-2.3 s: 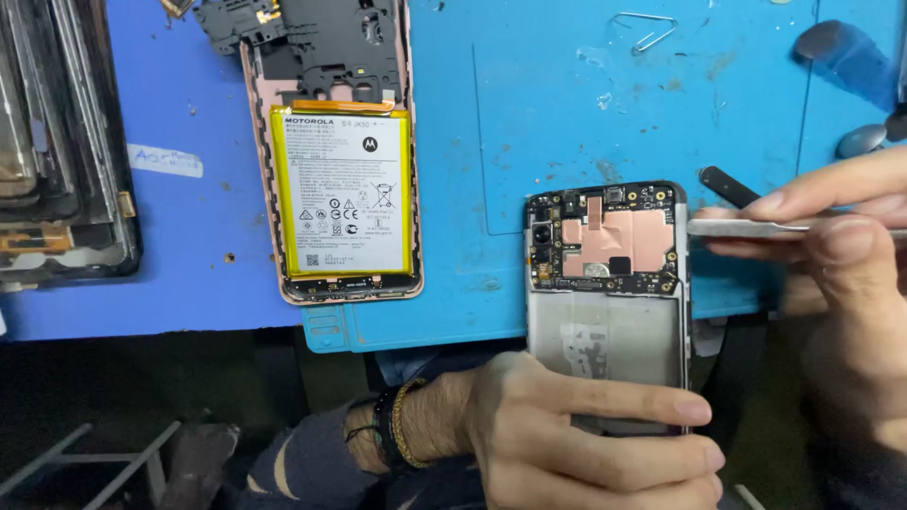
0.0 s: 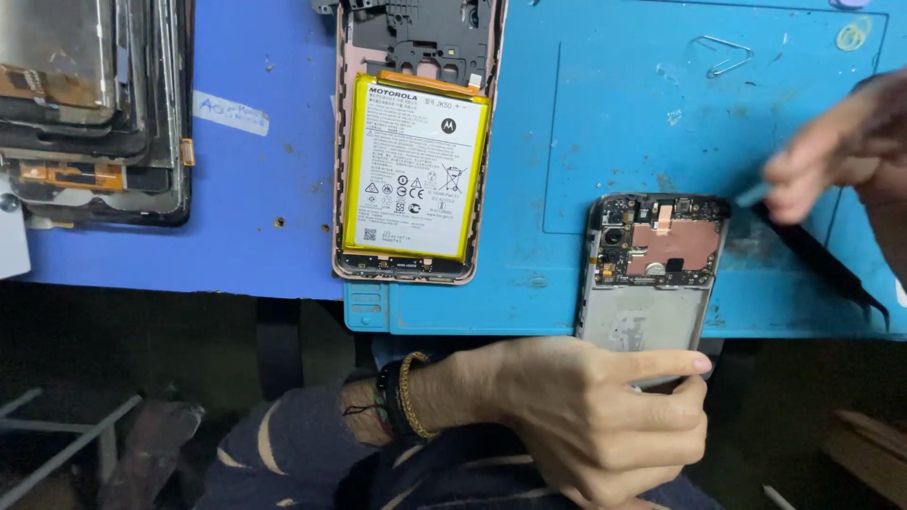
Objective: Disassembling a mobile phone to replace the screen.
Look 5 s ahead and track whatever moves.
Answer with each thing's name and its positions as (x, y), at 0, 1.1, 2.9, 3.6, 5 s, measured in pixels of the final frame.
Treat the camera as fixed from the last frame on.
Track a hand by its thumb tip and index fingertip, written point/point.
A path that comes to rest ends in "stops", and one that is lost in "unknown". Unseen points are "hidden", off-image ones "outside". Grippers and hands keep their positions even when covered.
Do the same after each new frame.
gray phone frame with screen: (645, 312) (655, 316) (600, 215) (597, 231) (629, 271)
phone motherboard with copper shield: (660, 242) (675, 257) (680, 184) (661, 207) hidden
metal pry spatula: (787, 173) (751, 88) outside outside hidden
left hand: (645, 492)/(661, 422) (652, 499)/(657, 415) (596, 272)/(636, 256) (595, 286)/(623, 283) (659, 505)/(650, 397)
right hand: (835, 133)/(790, 156) (717, 119)/(727, 68) (685, 155)/(805, 61) (682, 163)/(799, 87) unknown

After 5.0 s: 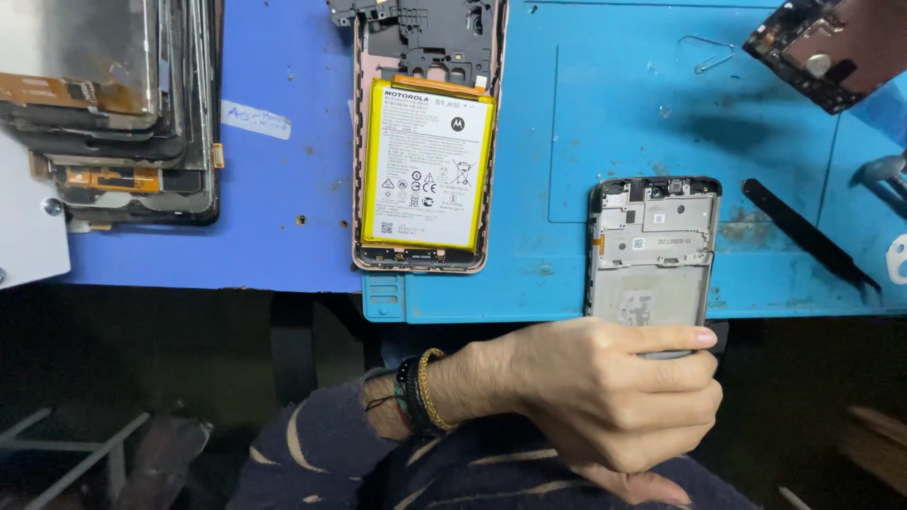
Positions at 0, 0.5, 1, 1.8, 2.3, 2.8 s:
phone motherboard with copper shield: hidden hidden (714, 71) (641, 173) (647, 167) (647, 167)
metal pry spatula: hidden hidden hidden (855, 185) (838, 247) (828, 283)
left hand: (690, 507)/(675, 407) (683, 500)/(677, 389) (688, 484)/(689, 391) (672, 442)/(692, 395) (676, 434)/(696, 391) (676, 445)/(695, 388)

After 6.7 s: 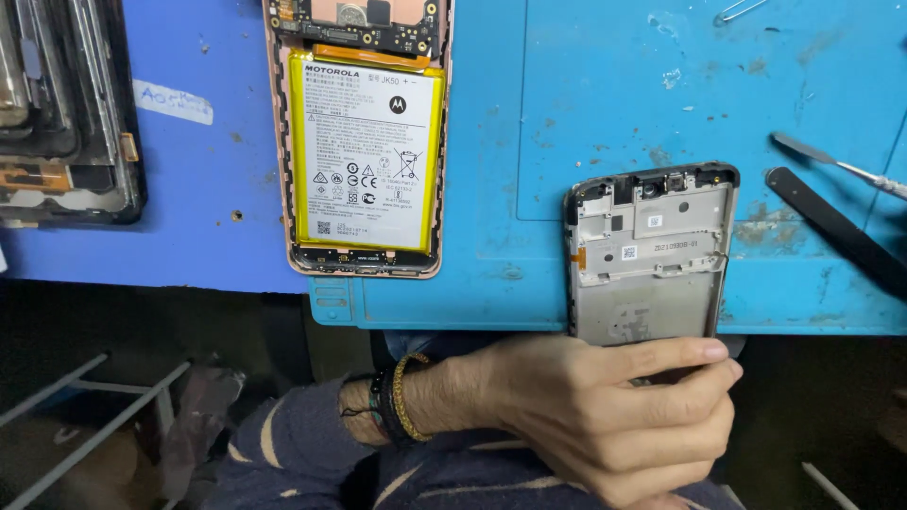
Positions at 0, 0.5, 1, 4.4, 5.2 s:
gray phone frame with screen: (648, 290) (697, 324) (698, 319) (700, 323) (705, 321)
metal pry spatula: (876, 180) (840, 210) (809, 236) hidden hidden
left hand: (694, 473)/(693, 408) (654, 431)/(684, 388) (634, 431)/(669, 384) (650, 440)/(673, 394) (642, 434)/(676, 389)

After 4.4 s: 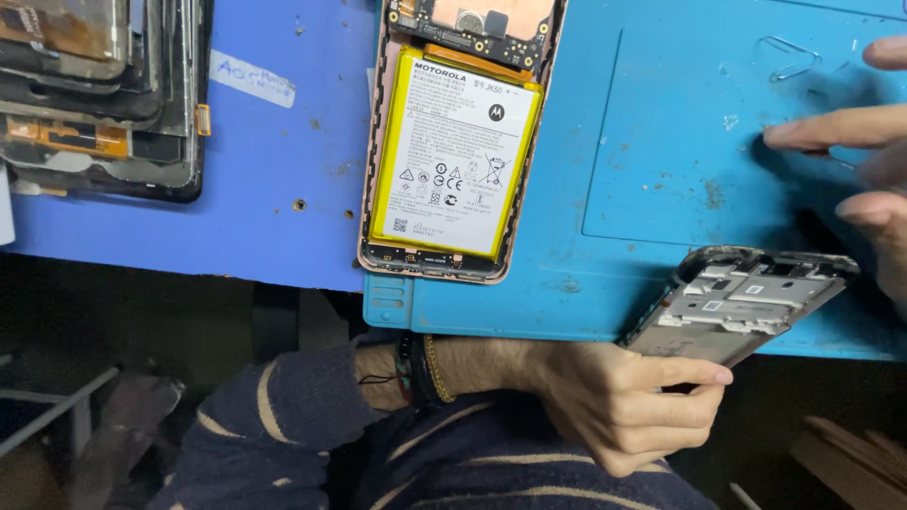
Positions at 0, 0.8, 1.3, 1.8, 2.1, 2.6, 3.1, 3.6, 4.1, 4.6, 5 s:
gray phone frame with screen: (709, 329) (713, 327) (724, 323) (724, 322) (723, 321) (721, 320) (722, 323) (713, 327) (713, 317) (709, 317) (728, 288)
metal pry spatula: hidden hidden (797, 177) (787, 187) (779, 185) (790, 185) (781, 180) (768, 173) (874, 202) outside outside
black curved tweezers: (836, 251) (836, 251) (836, 251) (836, 251) (836, 251) (836, 251) (836, 251) (836, 251) (836, 251) (836, 251) outside
left hand: (661, 442)/(684, 396) (652, 437)/(687, 392) (651, 433)/(685, 385) (653, 433)/(689, 387) (656, 434)/(688, 388) (656, 432)/(686, 385) (656, 432)/(679, 388) (659, 438)/(689, 394) (699, 486)/(725, 420) (738, 469)/(753, 411) outside

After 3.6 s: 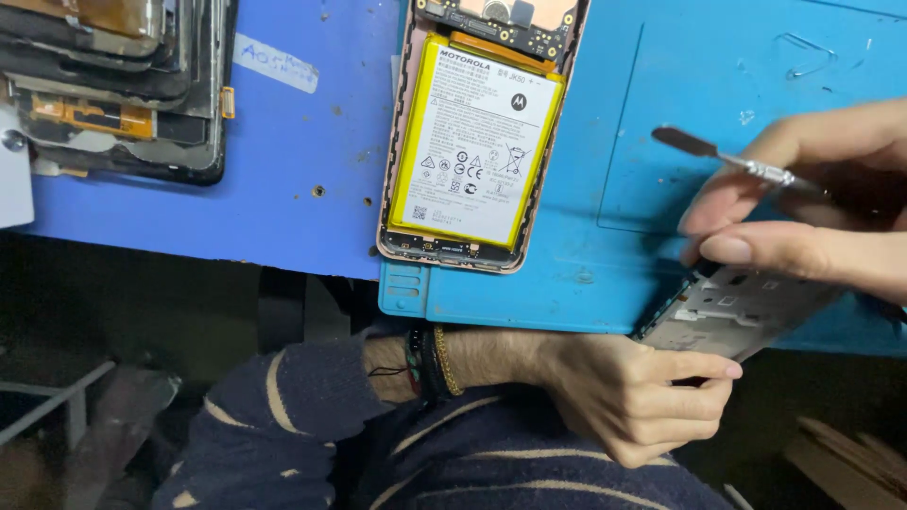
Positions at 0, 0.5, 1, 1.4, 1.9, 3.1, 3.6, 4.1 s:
gray phone frame with screen: (716, 326) (715, 316) (711, 316) (731, 287) (760, 227) (795, 260) (594, 321) (496, 433)
metal pry spatula: (769, 173) (874, 201) outside outside outside outside outside outside
black curved tweezers: (876, 305) (876, 305) (876, 305) outside outside outside outside outside
left hand: (663, 436)/(692, 393) (703, 483)/(729, 418) (742, 465)/(756, 408) outside outside (759, 367)/(866, 158) (561, 382)/(629, 138) (478, 485)/(517, 310)

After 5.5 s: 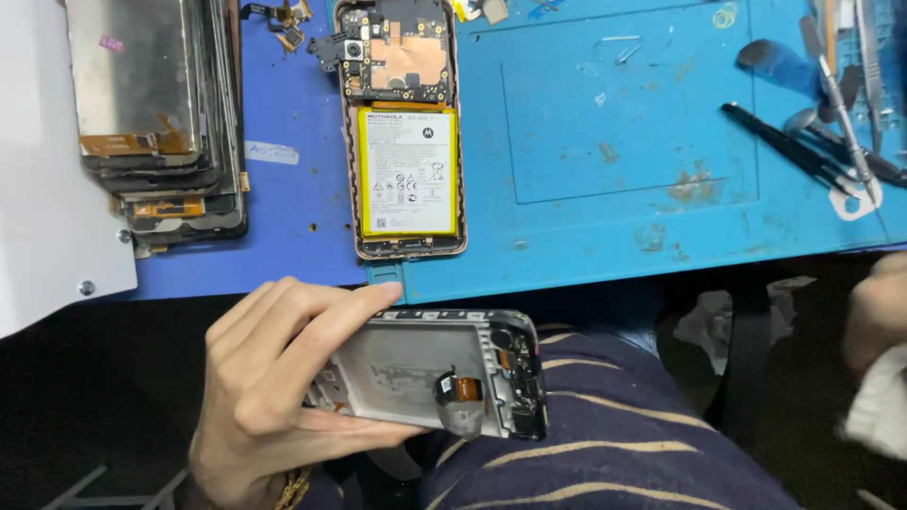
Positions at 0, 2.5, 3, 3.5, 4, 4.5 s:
gray phone frame with screen: (404, 371) (580, 170) (576, 169) (590, 150) (575, 176) (578, 178)
metal pry spatula: (846, 127) (846, 127) (813, 58) (878, 227) (896, 151) (905, 145)
grayish white cloth: (879, 404) outside stops
left hand: (426, 399)/(381, 281) (643, 230)/(622, 125) (671, 216)/(706, 161) (682, 191)/(669, 101) (699, 267)/(662, 119) (664, 246)/(664, 114)
right hand: (876, 359)/(867, 354) (897, 113)/outside (808, 124)/(827, 119) (877, 272)/(864, 272) outside/(856, 198) (902, 202)/(812, 193)

